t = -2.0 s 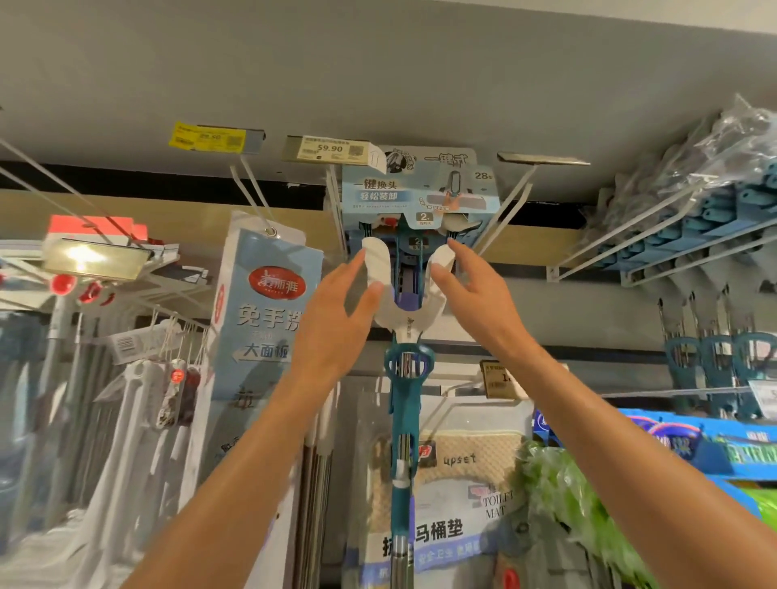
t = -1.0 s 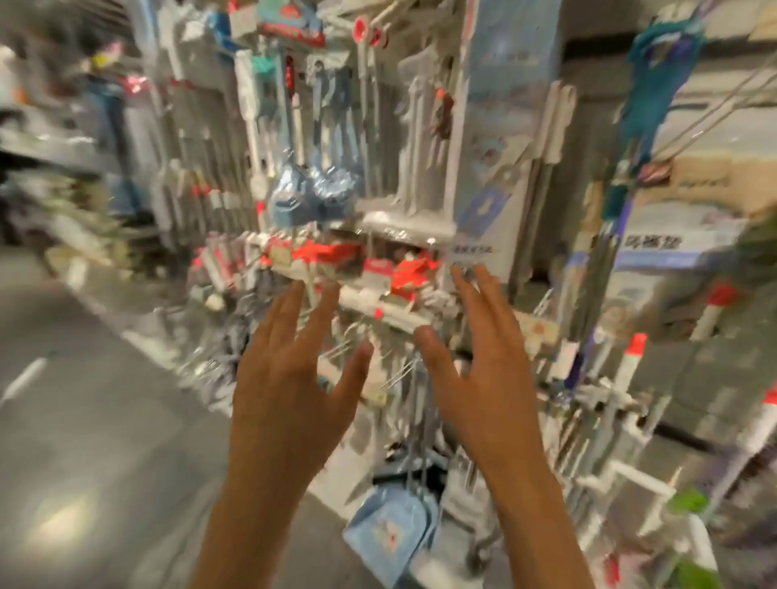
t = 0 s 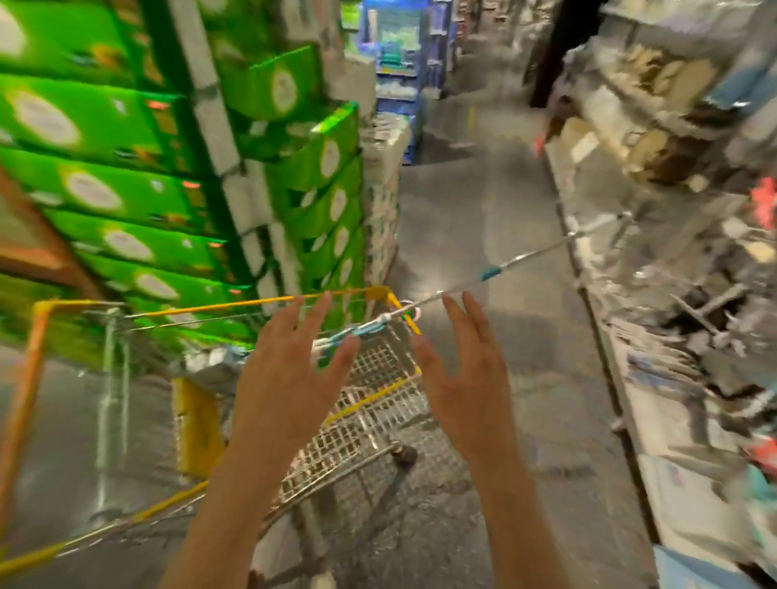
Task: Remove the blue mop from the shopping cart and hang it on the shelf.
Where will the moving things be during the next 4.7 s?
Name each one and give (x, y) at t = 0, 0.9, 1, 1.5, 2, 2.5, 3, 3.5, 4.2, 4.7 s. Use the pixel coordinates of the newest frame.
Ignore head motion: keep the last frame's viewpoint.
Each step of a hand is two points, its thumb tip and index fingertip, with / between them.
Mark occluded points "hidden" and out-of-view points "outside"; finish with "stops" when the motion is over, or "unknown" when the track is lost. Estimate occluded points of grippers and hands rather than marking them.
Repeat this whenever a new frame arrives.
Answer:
blue and white mop: (354, 330) (354, 330) (354, 330) (337, 339) (340, 340) (347, 312) (360, 282) (422, 279) outside outside
left hand: (357, 336)/(327, 297) (265, 339)/(280, 345) (276, 338)/(286, 345) (297, 342)/(316, 349) (301, 339)/(318, 340) (301, 304)/(322, 315) (309, 256)/(319, 269) (384, 241)/(363, 215) outside unknown
right hand: (418, 336)/(439, 293) (302, 314)/(313, 299) (308, 317)/(316, 302) (327, 344)/(326, 328) (334, 345)/(327, 333) (337, 318)/(326, 302) (346, 288)/(335, 260) (413, 261)/(405, 225) outside unknown

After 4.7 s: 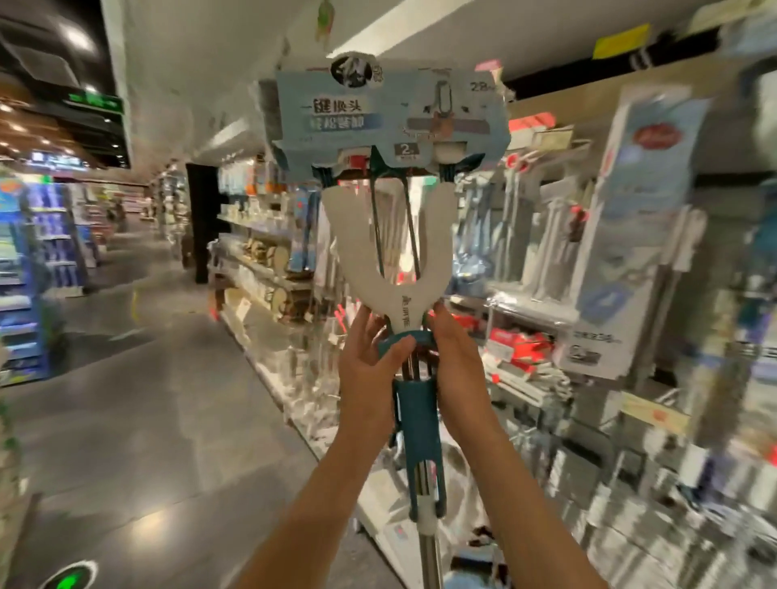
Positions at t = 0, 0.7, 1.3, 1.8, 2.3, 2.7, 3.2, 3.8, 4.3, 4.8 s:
blue and white mop: (415, 391) (567, 305) (676, 225) (766, 182) outside (763, 196) (755, 201) (772, 203) (773, 208) outside
left hand: (413, 341)/(380, 298) (576, 237)/(556, 199) (684, 151)/(679, 109) outside outside (776, 133)/(745, 100) (727, 106)/(702, 79) (737, 101)/(697, 71) (745, 109)/(700, 79) (748, 105)/(707, 77)
right hand: (433, 314)/(411, 308) (576, 233)/(612, 181) (705, 148)/(721, 113) outside outside outside (774, 130)/outside outside outside outside

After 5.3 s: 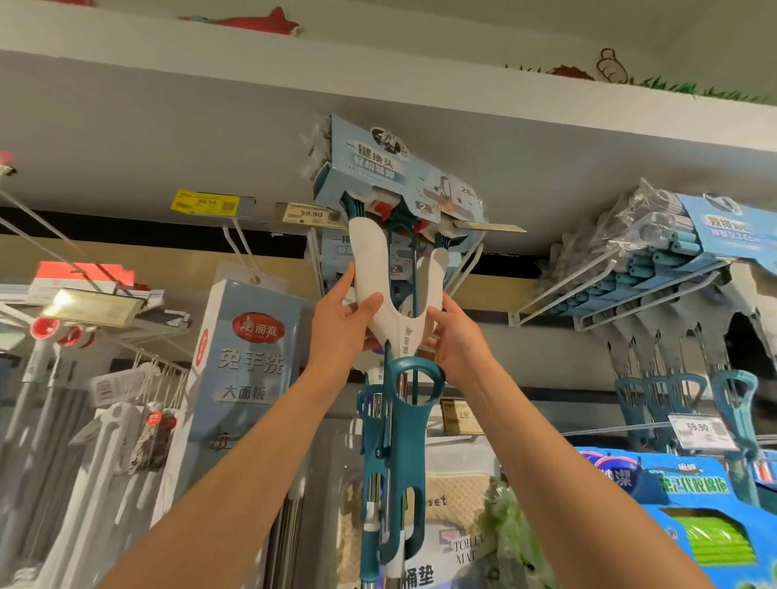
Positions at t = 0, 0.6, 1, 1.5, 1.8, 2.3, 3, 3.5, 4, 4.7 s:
blue and white mop: (408, 415) (417, 413) (417, 411) (415, 417) (404, 416) (374, 407) (371, 429) (399, 414) (392, 426) (386, 423)
left hand: (379, 298)/(353, 262) (390, 303)/(365, 265) (392, 304)/(367, 267) (390, 314)/(371, 281) (376, 314)/(358, 286) (349, 314)/(332, 287) (354, 335)/(334, 304) (373, 324)/(354, 294) (369, 335)/(349, 302) (364, 333)/(343, 302)
right hand: (430, 312)/(431, 291) (439, 315)/(435, 297) (434, 311)/(424, 309) (432, 316)/(431, 312) (420, 317)/(429, 313) (399, 324)/(419, 300) (400, 343)/(407, 321) (420, 328)/(438, 298) (419, 340)/(433, 305) (411, 338)/(426, 309)

